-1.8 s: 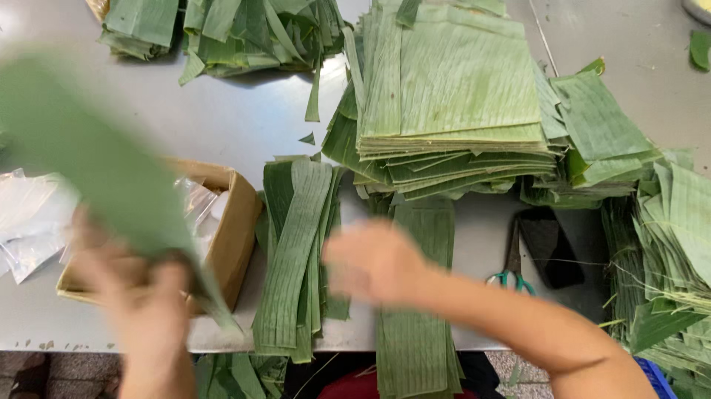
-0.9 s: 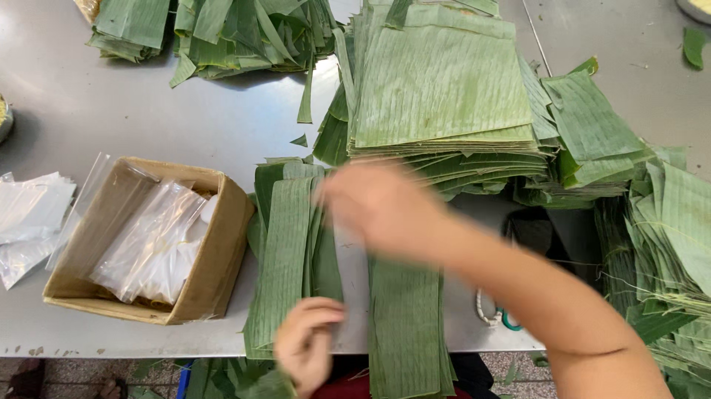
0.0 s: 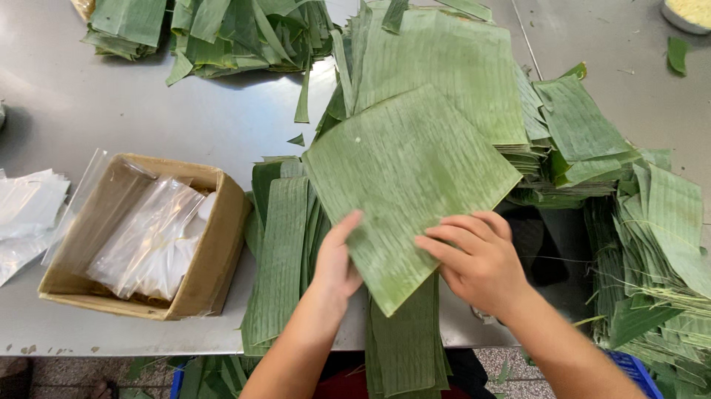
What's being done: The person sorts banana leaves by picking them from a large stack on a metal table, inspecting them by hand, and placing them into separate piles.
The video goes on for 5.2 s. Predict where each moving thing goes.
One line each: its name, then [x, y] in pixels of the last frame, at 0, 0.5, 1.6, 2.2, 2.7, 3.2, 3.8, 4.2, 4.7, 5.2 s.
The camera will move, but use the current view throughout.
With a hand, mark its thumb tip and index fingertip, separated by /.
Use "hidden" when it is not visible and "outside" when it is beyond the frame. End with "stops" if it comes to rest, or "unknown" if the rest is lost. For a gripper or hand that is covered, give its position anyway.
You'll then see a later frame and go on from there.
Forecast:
pale banana leaf sheet: [405, 194] [404, 234] [399, 241] [405, 286] [412, 351] stops
pale banana leaf sheet: [450, 69] [450, 69] [450, 69] [450, 69] [450, 69] [439, 114] [415, 203] [418, 198] [406, 223] [211, 179]
left hand: [349, 213]/[373, 205] [363, 239]/[375, 236] [376, 256]/[385, 248] [382, 276]/[344, 232] [350, 272]/[329, 235] [338, 163]/[365, 160] [352, 205]/[359, 203] [300, 203]/[310, 200] [389, 254]/[391, 243] [213, 197]/[220, 178]
right hand: [449, 249]/[434, 236] [450, 257]/[432, 266] [443, 299]/[432, 280] [538, 305]/[530, 297] [390, 155]/[401, 128] [427, 193]/[419, 180] [468, 266]/[463, 288] [474, 301]/[465, 303] [454, 278]/[451, 259] [590, 239]/[569, 248]

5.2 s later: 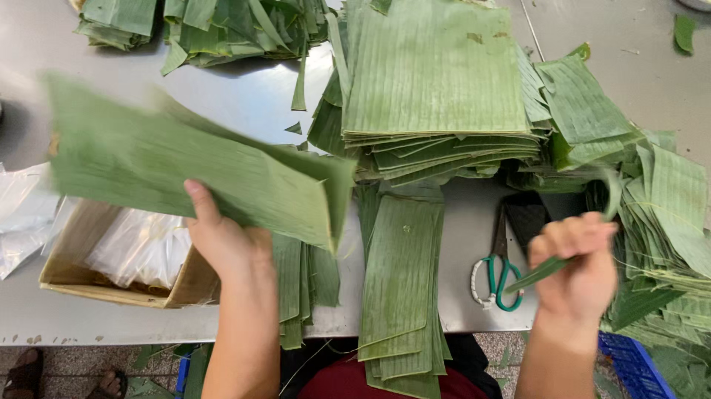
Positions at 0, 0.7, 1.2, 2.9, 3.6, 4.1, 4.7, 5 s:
pale banana leaf sheet: [200, 166] [261, 178] [273, 192] [380, 329] stops
brown-spotted banana leaf sheet: [433, 69] [433, 69] [433, 69] [554, 44] [422, 176] [443, 162] [436, 139] [417, 179]
left hand: [203, 184]/[211, 167] [251, 192]/[257, 172] [258, 210]/[266, 193] [363, 237]/[377, 208] [368, 217]/[368, 201] [302, 183]/[322, 179] [339, 182]/[345, 161] [351, 200]/[361, 185]
right hand: [584, 221]/[562, 231] [436, 258]/[444, 280] [453, 258]/[459, 275] [675, 131]/[687, 120] [467, 231]/[463, 214] [519, 242]/[512, 250] [431, 249]/[429, 239] [427, 245]/[424, 240]

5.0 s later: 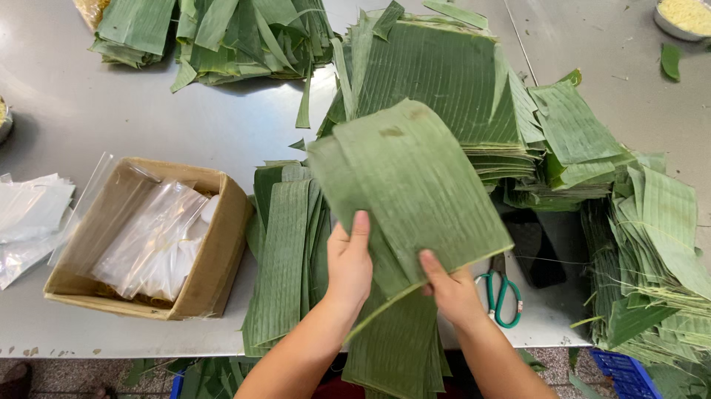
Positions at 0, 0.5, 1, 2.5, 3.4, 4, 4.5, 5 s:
brown-spotted banana leaf sheet: [420, 194] [540, 164] [565, 200] [481, 237] [522, 238] [403, 272] [412, 284] [412, 284]
torn banana leaf strips: hidden [342, 181] [311, 236] [289, 246] stops
dark glossy banana leaf sheet: [433, 78] [433, 78] [433, 78] [433, 78] [433, 78] [433, 78] [433, 78] [438, 37]
left hand: [357, 213]/[366, 198] [333, 206]/[339, 189] [304, 219]/[290, 196] [429, 290]/[436, 270] [306, 361]/[295, 346] [389, 293]/[361, 255] [379, 276]/[346, 233] [386, 242]/[368, 205]
right hand: [429, 258]/[425, 253] [462, 256]/[465, 230] [600, 268]/[606, 225] [468, 280]/[466, 240] [529, 244]/[529, 226] [410, 269]/[429, 236] [402, 153]/[429, 115] [418, 148]/[426, 128]

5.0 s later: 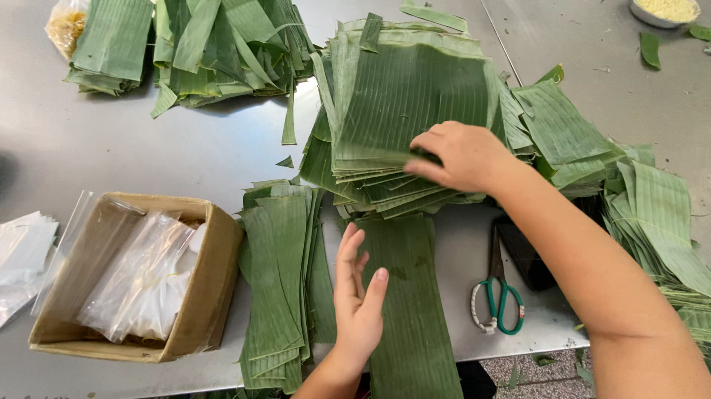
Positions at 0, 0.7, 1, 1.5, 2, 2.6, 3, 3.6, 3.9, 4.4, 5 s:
dark glossy banana leaf sheet: [413, 102] [430, 134] [416, 151] [421, 152] [423, 151] [527, 106] [423, 190] [541, 220] [417, 185] [303, 211] [424, 250]
left hand: [381, 272]/[358, 233] [413, 238]/[399, 204] [362, 195]/[340, 168] [344, 207]/[327, 185] [358, 212]/[327, 185] [374, 213]/[373, 174] [366, 213]/[359, 189] [252, 170]/[272, 164] [326, 203]/[335, 194] [295, 220]/[304, 210] [380, 263]/[391, 256]
right hand: [407, 167]/[415, 144] [526, 206]/[548, 181] [462, 224]/[501, 196] [636, 243]/[551, 251] [431, 250]/[429, 224] [621, 198]/[630, 173] [469, 246]/[478, 222] [546, 306]/[536, 312] [454, 316]/[444, 291] [473, 286]/[465, 303] [468, 269]/[462, 254]

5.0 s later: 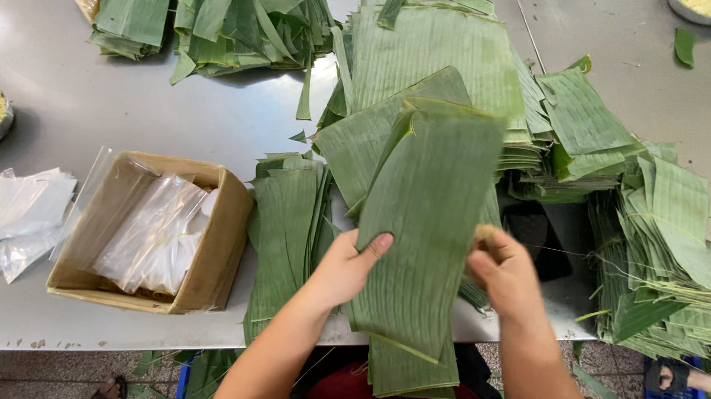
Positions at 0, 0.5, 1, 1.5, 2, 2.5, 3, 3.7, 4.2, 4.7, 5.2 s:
dark glossy banana leaf sheet: [428, 227] [192, 214] [52, 366] [405, 320] [407, 289] stops
split green banana leaf sheet: [372, 133] [372, 133] [372, 133] [398, 160] [498, 93] [398, 169] [305, 243] [397, 174] [350, 286] [542, 191] [342, 204]
left hand: [383, 237]/[394, 233] [166, 228]/[178, 216] [31, 372]/outside [379, 328]/[389, 290] [388, 290]/[394, 264] [341, 279]/[349, 225] [285, 208]/[307, 194] [376, 281]/[390, 230] [286, 204]/[307, 190] [238, 198]/[252, 186] [384, 259]/[379, 207]
right hand: [470, 249]/[465, 235] [630, 227]/[595, 233] [405, 282]/[429, 226] [477, 219]/[481, 202] [563, 188]/[576, 180] [547, 238]/[569, 186] outside [421, 246]/[419, 225] [425, 305]/[445, 296] [570, 231]/[560, 230] [410, 278]/[397, 255]

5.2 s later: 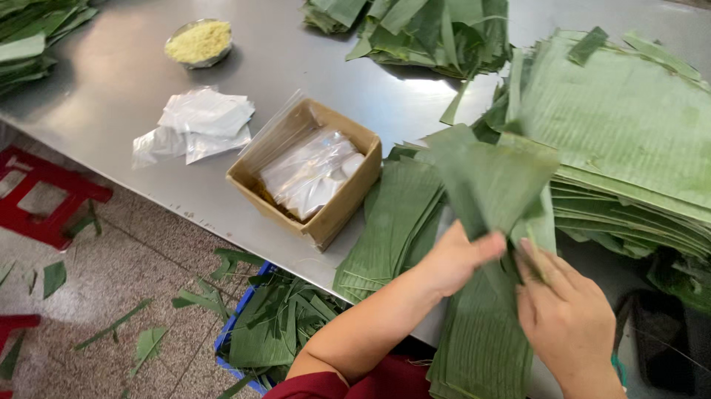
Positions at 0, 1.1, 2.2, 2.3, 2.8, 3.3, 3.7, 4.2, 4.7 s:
split green banana leaf sheet: [489, 188] [457, 160] [383, 210] [381, 207] [399, 218] [428, 201] stops
pale banana leaf sheet: [617, 116] [617, 116] [617, 116] [617, 116] [617, 116] [617, 116] [650, 112] [573, 221] [558, 212]
left hand: [508, 250]/[514, 207] [457, 189]/[461, 181] [363, 231]/[357, 223] [361, 230]/[358, 220] [372, 227]/[371, 198] [437, 250]/[446, 233] [461, 217]/[482, 212] [487, 230]/[489, 228] [433, 186]/[435, 192]
right hand: [519, 281]/[516, 254] [559, 302]/[570, 277] [565, 152]/[576, 142] [564, 153]/[573, 149] [460, 252]/[451, 232] [554, 160]/[565, 144] [589, 187]/[594, 176] [559, 295]/[538, 292] [583, 314]/[574, 321]

